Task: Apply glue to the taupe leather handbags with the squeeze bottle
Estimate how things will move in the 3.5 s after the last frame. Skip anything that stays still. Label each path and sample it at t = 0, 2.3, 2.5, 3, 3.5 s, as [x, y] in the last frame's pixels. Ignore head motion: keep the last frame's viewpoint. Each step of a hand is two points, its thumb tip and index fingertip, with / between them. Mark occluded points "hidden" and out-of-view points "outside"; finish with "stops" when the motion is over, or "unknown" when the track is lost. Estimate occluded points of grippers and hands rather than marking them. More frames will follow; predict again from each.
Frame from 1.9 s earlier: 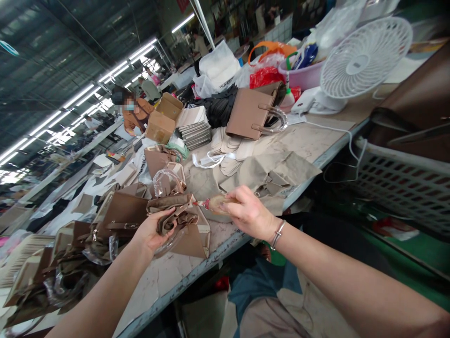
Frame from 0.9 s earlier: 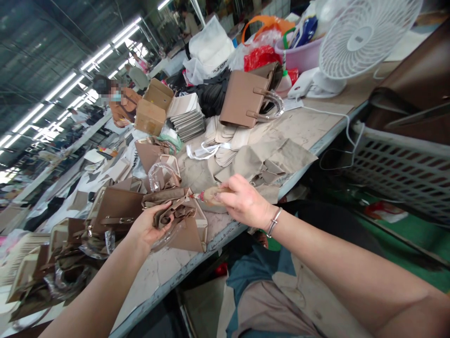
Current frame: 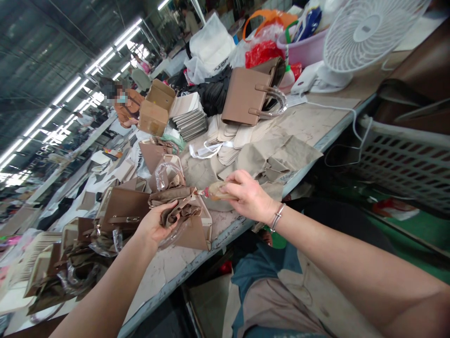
glue squeeze bottle with red cap: [219, 192] [226, 214] [228, 220] stops
right hand: [230, 196]/[223, 196] [231, 218]/[226, 214] [232, 222]/[228, 217] [233, 224]/[228, 222] [236, 222]/[227, 225]

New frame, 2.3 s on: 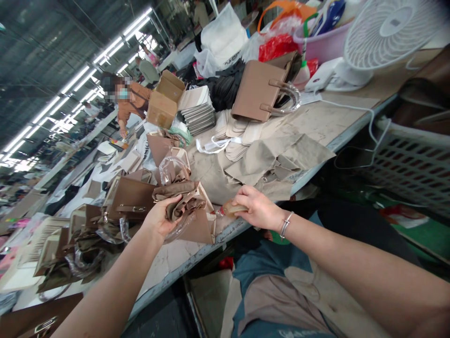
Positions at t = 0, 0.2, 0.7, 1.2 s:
right hand: [237, 213]/[233, 209] [238, 217]/[235, 212] [239, 219]/[235, 217] [243, 217]/[234, 219]

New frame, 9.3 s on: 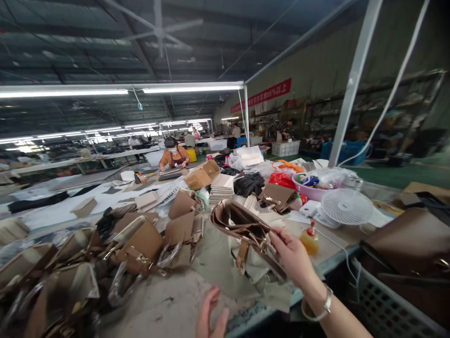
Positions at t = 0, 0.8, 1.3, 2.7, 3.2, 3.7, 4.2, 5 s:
taupe leather handbag: [243, 230] [235, 318] [231, 322] [257, 283] [282, 324] outside [259, 337] [269, 325]
right hand: [271, 231]/[266, 230] outside/[260, 323] outside/[264, 337] outside outside [266, 327]/[262, 291] outside outside

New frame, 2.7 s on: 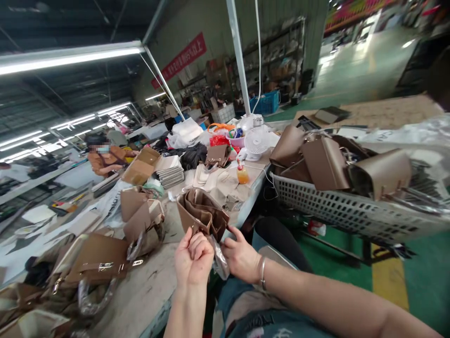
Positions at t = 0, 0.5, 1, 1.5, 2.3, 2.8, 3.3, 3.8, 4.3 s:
taupe leather handbag: [202, 216] [223, 227] [216, 242] [209, 242] [223, 235] [223, 233] [223, 237] [225, 241] [222, 239]
left hand: [194, 231]/[187, 247] [192, 234]/[184, 249] [185, 231]/[177, 252] [199, 218]/[196, 223] [211, 253]/[213, 253] [216, 266]/[206, 256] [218, 268]/[218, 258] [223, 261]/[228, 259] [223, 261]/[235, 260]
right hand: [222, 257]/[226, 261] [241, 260]/[238, 261] [218, 236]/[208, 219] [226, 251]/[224, 246] [240, 247]/[242, 239] [236, 252]/[249, 225] [243, 247]/[255, 219] [248, 262]/[254, 221] [238, 264]/[240, 224]

